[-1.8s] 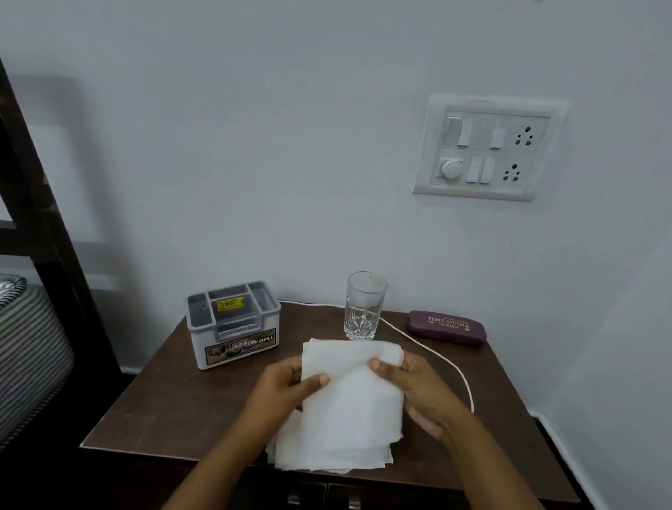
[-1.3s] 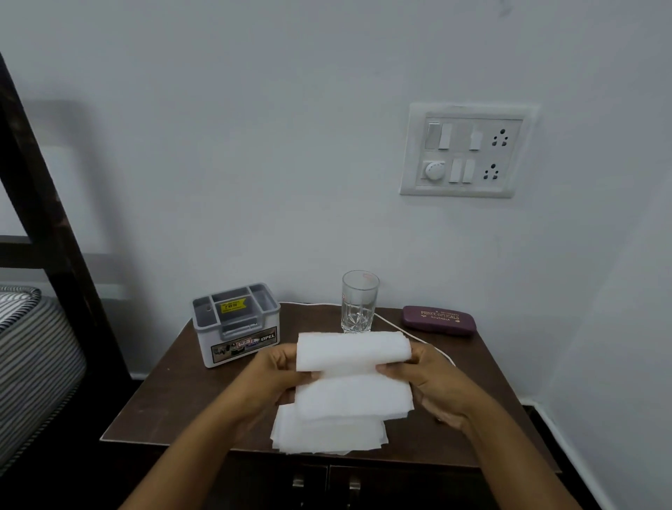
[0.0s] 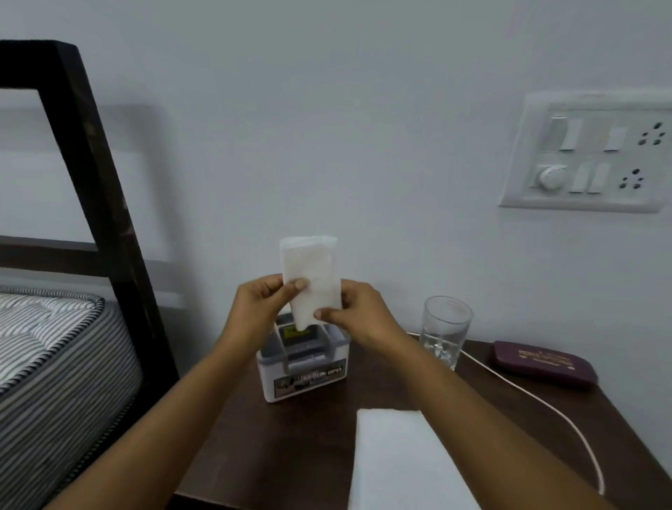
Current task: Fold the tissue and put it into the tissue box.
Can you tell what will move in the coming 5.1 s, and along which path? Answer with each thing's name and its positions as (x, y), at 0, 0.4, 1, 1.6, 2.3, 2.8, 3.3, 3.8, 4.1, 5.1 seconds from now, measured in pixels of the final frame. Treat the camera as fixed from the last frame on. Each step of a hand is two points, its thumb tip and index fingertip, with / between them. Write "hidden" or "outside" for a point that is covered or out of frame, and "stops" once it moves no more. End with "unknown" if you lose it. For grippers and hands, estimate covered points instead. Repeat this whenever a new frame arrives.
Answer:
white tissue: (312, 282) (290, 285) (291, 295) (291, 308) stops
white tissue: (404, 466) (404, 466) (404, 466) (404, 466) (404, 466) (404, 466) (404, 466) (404, 466) (408, 481) (408, 480)
left hand: (303, 282)/(311, 282) (283, 286)/(288, 285) (285, 299)/(288, 297) (283, 305)/(282, 307) (399, 467)/(411, 453) (435, 479)/(431, 458) (426, 440)/(430, 417) (432, 425)/(437, 401) (432, 426)/(442, 410) (421, 436)/(433, 428)
right hand: (315, 316)/(316, 293) (296, 316)/(298, 296) (297, 310)/(297, 291) (296, 308)/(305, 309) (456, 493)/(445, 481) (443, 421)/(444, 416) (452, 418)/(451, 426) (453, 432)/(452, 430) (455, 433)/(460, 438) (457, 423)/(459, 429)

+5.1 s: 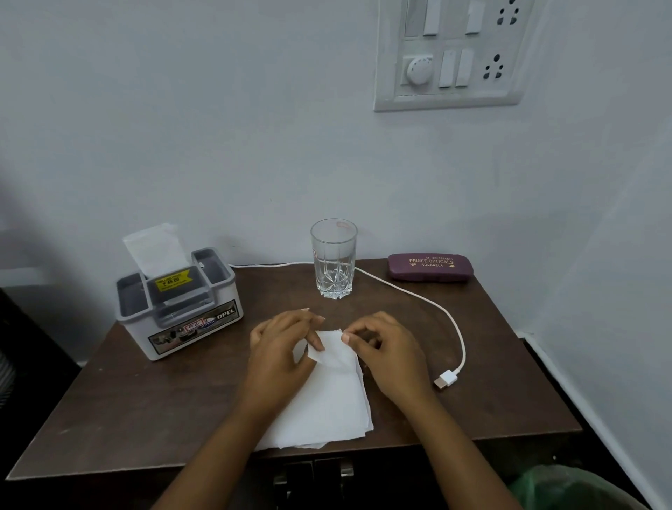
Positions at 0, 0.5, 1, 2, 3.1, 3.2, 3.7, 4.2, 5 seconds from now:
left hand: (310, 353)/(319, 344) (310, 354)/(317, 328) (299, 364)/(313, 351) (307, 364)/(317, 355) (310, 350)/(313, 350) (311, 351)/(313, 350) (309, 354)/(311, 347) (307, 354)/(310, 349) (320, 348)/(323, 308)
right hand: (344, 335)/(346, 339) (351, 325)/(344, 324) (340, 339)/(344, 340) (335, 347)/(343, 347) (347, 334)/(344, 331) (350, 328)/(345, 325) (340, 320)/(338, 324) (336, 320)/(341, 325) (317, 386)/(322, 323)

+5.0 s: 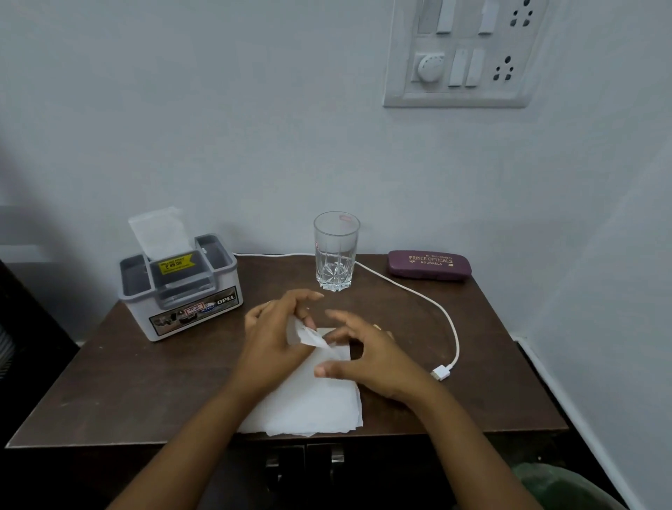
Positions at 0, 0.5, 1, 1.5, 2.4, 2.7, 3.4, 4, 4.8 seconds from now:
white tissue: (307, 381) (322, 334) (335, 363) (338, 391) (249, 333) (189, 239) (173, 252) stops
left hand: (318, 337)/(322, 298) (242, 255)/(283, 265) (310, 358)/(317, 350) (273, 382)/(303, 377) (224, 345)/(240, 340) (164, 257)/(166, 251) (159, 251)/(154, 256) stops
right hand: (312, 374)/(320, 313) (340, 313)/(322, 295) (348, 340)/(338, 334) (373, 367)/(351, 368) (232, 374)/(233, 340) (191, 275)/(189, 249) (174, 261)/(183, 243) (172, 247)/(177, 243) (182, 259)/(182, 243)

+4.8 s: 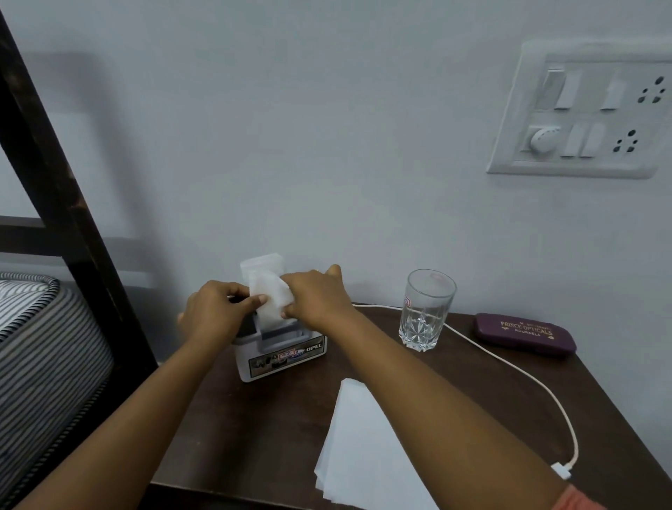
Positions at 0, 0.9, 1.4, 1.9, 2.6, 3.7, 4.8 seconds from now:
white tissue: (272, 300) (279, 281) stops
white tissue: (365, 452) (394, 449) (416, 427) (409, 448) (404, 453) (294, 283) (274, 306)
left hand: (265, 290)/(252, 295) (388, 425)/(377, 432) (396, 402)/(394, 409) (361, 427)/(381, 424) (392, 424)/(385, 406) (287, 292)/(290, 286) (280, 296)/(260, 304)
right hand: (281, 304)/(281, 287) (424, 478)/(422, 464) (451, 418)/(427, 409) (445, 436)/(433, 424) (465, 437)/(449, 451) (294, 319)/(305, 269) (279, 324)/(288, 301)

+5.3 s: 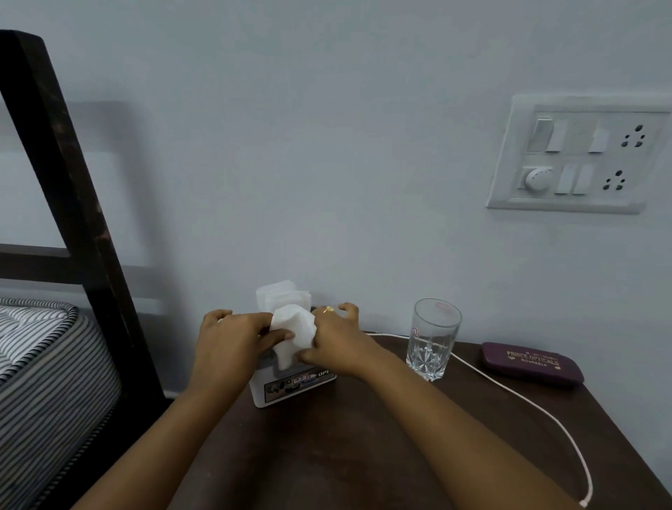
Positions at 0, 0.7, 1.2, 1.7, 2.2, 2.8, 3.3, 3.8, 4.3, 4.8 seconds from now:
white tissue: (293, 333) (295, 335) (295, 336) (296, 340) (298, 338) (316, 333) stops
grey plastic tissue box: (292, 373) (292, 373) (292, 373) (292, 373) (295, 367) (300, 366) (297, 360) (301, 353) (310, 355) (321, 354)
left hand: (292, 329)/(267, 345) (278, 325)/(271, 328) (281, 323)/(273, 328) (286, 332)/(276, 333) (279, 349)/(251, 326) (284, 353)/(276, 324) (273, 347)/(274, 333) (279, 339)/(277, 337) (279, 372)/(239, 354) (264, 343)/(272, 339)
right hand: (293, 347)/(302, 328) (290, 351)/(304, 334) (294, 343)/(304, 327) (298, 343)/(296, 325) (308, 330)/(319, 305) (318, 329)/(348, 306) (327, 360)/(345, 343) (330, 356)/(349, 338) (419, 402)/(440, 378) (352, 403)/(362, 359)

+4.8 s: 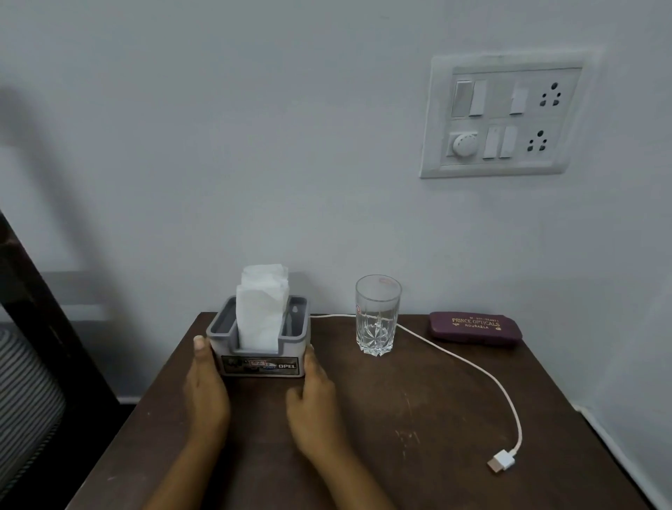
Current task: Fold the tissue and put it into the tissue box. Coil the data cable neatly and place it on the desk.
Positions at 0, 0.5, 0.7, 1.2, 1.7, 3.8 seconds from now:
white data cable: (408, 331) (408, 331) (408, 331) (408, 331) (408, 331) (294, 137)
clear drinking glass: (377, 315) (377, 315) (377, 315) (377, 315) (377, 317) (368, 329)
left hand: (195, 338)/(214, 333) (199, 343)/(201, 330) (237, 366)/(233, 348) (358, 332)/(336, 315) (365, 319)/(362, 308) (302, 369)/(305, 343)
right hand: (296, 387)/(307, 342) (293, 389)/(307, 345) (340, 403)/(360, 358) (416, 369)/(438, 327) (397, 370)/(391, 324) (301, 131)/(301, 152)

